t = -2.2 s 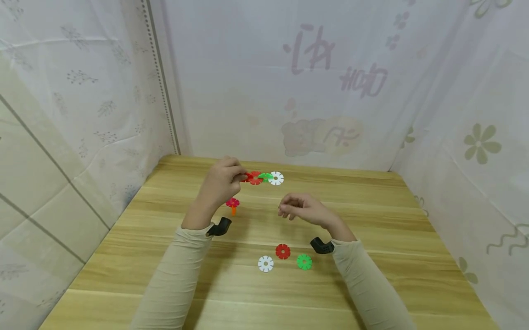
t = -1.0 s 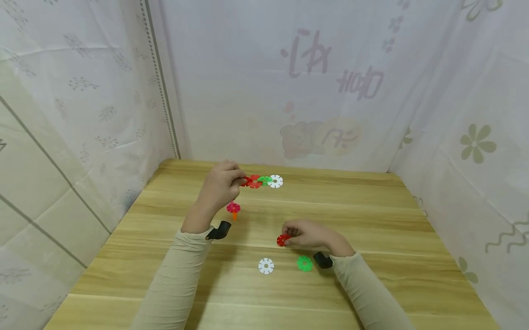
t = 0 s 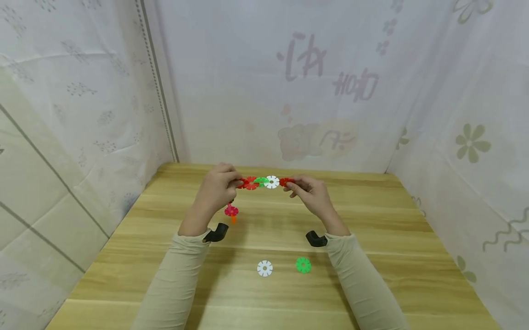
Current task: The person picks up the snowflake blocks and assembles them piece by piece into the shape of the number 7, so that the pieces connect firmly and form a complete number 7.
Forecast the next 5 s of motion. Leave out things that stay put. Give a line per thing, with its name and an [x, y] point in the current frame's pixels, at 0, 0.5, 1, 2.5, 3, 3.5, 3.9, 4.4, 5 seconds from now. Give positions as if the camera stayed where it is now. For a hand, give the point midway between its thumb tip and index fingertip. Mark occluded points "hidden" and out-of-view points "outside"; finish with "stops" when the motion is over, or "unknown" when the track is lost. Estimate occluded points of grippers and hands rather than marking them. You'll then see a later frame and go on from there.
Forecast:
red snowflake block: [286, 182] [283, 182] [283, 180] [277, 177] stops
white snowflake block: [264, 269] [264, 269] [264, 269] [264, 269] [264, 269] [263, 258] [267, 250] [284, 200] [289, 184]
right hand: [281, 185] [278, 184] [276, 183] [256, 232] [251, 261] [255, 263] [258, 252] [277, 203] [282, 186]

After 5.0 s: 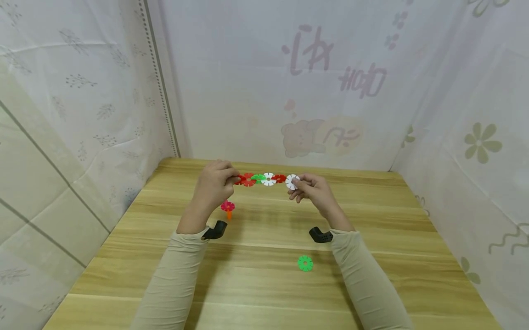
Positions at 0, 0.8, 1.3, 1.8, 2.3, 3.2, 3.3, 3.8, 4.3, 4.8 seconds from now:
red snowflake block: [279, 179] [279, 182] [278, 181] [278, 183] [279, 182] [274, 185] [273, 186] [270, 183] stops
white snowflake block: [293, 182] [289, 185] [290, 184] [289, 185] [290, 183] [284, 187] [283, 187] [280, 185] stops
left hand: [231, 178] [231, 178] [230, 177] [230, 176] [231, 175] [247, 184] [247, 181] [244, 177] stops
right hand: [285, 184] [284, 186] [283, 185] [282, 186] [283, 184] [277, 188] [276, 187] [275, 186] [291, 248] [295, 257]

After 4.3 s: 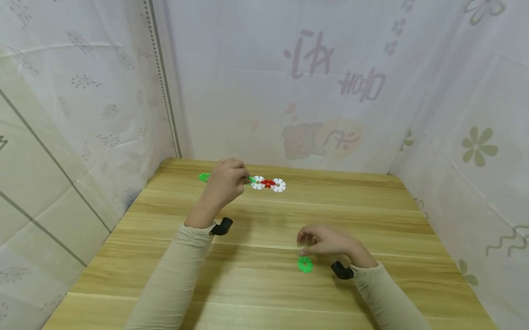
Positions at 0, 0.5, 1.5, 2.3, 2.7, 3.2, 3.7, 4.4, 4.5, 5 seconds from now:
red snowflake block: [269, 183] [270, 182] [271, 183] [270, 182] [270, 181] [271, 181] [271, 183] [279, 188] [279, 188] [289, 183]
green snowflake block: [305, 265] [302, 257] [297, 206] [293, 183] [292, 181] [291, 182] [292, 186] hidden hidden hidden
left hand: [242, 179] [244, 178] [245, 180] [243, 180] [243, 179] [245, 176] [245, 179] [253, 183] [253, 181] [216, 161]
right hand: [291, 249] [295, 257] [289, 213] [284, 189] [284, 186] [285, 187] [279, 190] [259, 190] [259, 190] [269, 184]

